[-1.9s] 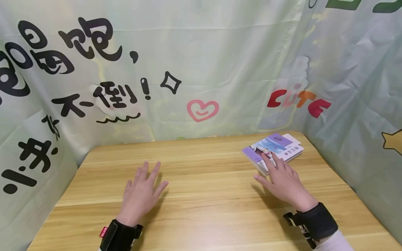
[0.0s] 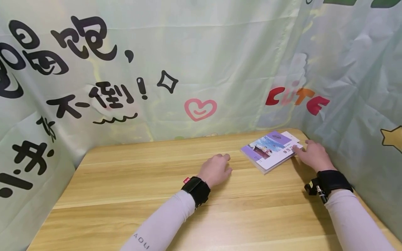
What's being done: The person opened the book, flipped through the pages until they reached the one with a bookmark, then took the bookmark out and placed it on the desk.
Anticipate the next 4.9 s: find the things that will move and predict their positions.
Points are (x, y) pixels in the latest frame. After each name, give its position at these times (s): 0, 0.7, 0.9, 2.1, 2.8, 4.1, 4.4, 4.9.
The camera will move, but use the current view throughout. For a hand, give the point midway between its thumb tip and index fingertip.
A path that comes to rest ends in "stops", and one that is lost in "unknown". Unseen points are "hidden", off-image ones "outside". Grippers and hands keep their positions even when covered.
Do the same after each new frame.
purple and white paperback book: (271, 150) (271, 150) (270, 150) (263, 152) (260, 154) (246, 165) (241, 170) (231, 177)
left hand: (234, 166) (238, 164) (239, 164) (240, 158) (238, 160) (224, 179) (217, 184) (208, 196)
right hand: (305, 144) (303, 145) (300, 146) (291, 148) (285, 150) (270, 155) (262, 157) (250, 160)

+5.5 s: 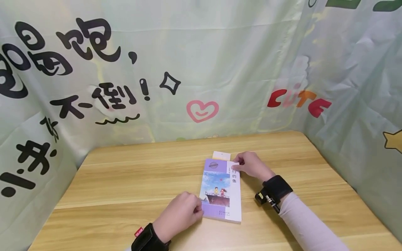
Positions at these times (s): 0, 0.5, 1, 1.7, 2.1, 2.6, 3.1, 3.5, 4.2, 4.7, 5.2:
purple and white paperback book: (221, 189) (217, 199) (216, 204) (215, 205) (216, 202) (216, 200) (216, 199) (216, 199) (216, 199) (217, 196) (219, 197)
left hand: (200, 216) (202, 235) (203, 244) (214, 235) (215, 230) (214, 228) (215, 228) (215, 227) (217, 220) (222, 208) (225, 194)
right hand: (237, 167) (227, 172) (224, 176) (225, 177) (227, 175) (227, 172) (228, 169) (230, 175) (234, 180) (232, 180) (228, 183)

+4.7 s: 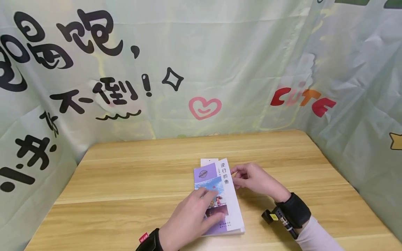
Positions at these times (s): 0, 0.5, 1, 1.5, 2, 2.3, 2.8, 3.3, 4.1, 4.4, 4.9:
purple and white paperback book: (219, 195) (221, 196) (219, 197) (217, 200) (215, 203) (215, 204) (213, 206) (204, 203) (201, 200) stops
left hand: (225, 207) (227, 193) (226, 189) (221, 187) (211, 185) (207, 183) (201, 183) (188, 186) (179, 194) (179, 196) (179, 198)
right hand: (234, 179) (231, 181) (223, 185) (218, 188) (213, 190) (211, 191) (207, 195) (204, 200) (204, 202) (209, 198) (220, 184)

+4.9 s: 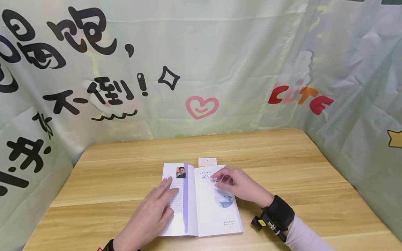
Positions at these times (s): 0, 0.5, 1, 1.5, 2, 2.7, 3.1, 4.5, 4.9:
left hand: (177, 199) (179, 202) (181, 203) (182, 206) stops
right hand: (218, 184) (225, 176) (228, 173) (229, 170) (227, 170) (229, 172) (230, 173) (231, 170) (231, 168)

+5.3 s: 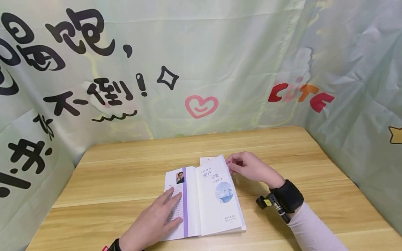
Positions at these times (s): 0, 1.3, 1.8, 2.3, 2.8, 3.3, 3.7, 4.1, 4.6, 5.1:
left hand: (184, 208) (183, 208) (182, 209) (181, 209) (180, 209) (179, 209) (176, 210) (175, 210) (172, 210) (168, 207)
right hand: (231, 167) (224, 174) (219, 179) (214, 186) (209, 191) (206, 193) (204, 195) (202, 197) (200, 201) (198, 205)

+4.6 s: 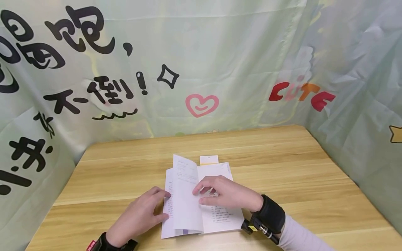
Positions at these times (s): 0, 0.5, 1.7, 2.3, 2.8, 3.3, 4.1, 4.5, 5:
left hand: (172, 209) (168, 205) (166, 191) (185, 206) (185, 208) (184, 211) unknown
right hand: (200, 199) (199, 204) (197, 208) (197, 208) (197, 208) (197, 208) (207, 191) (214, 183) (222, 175)

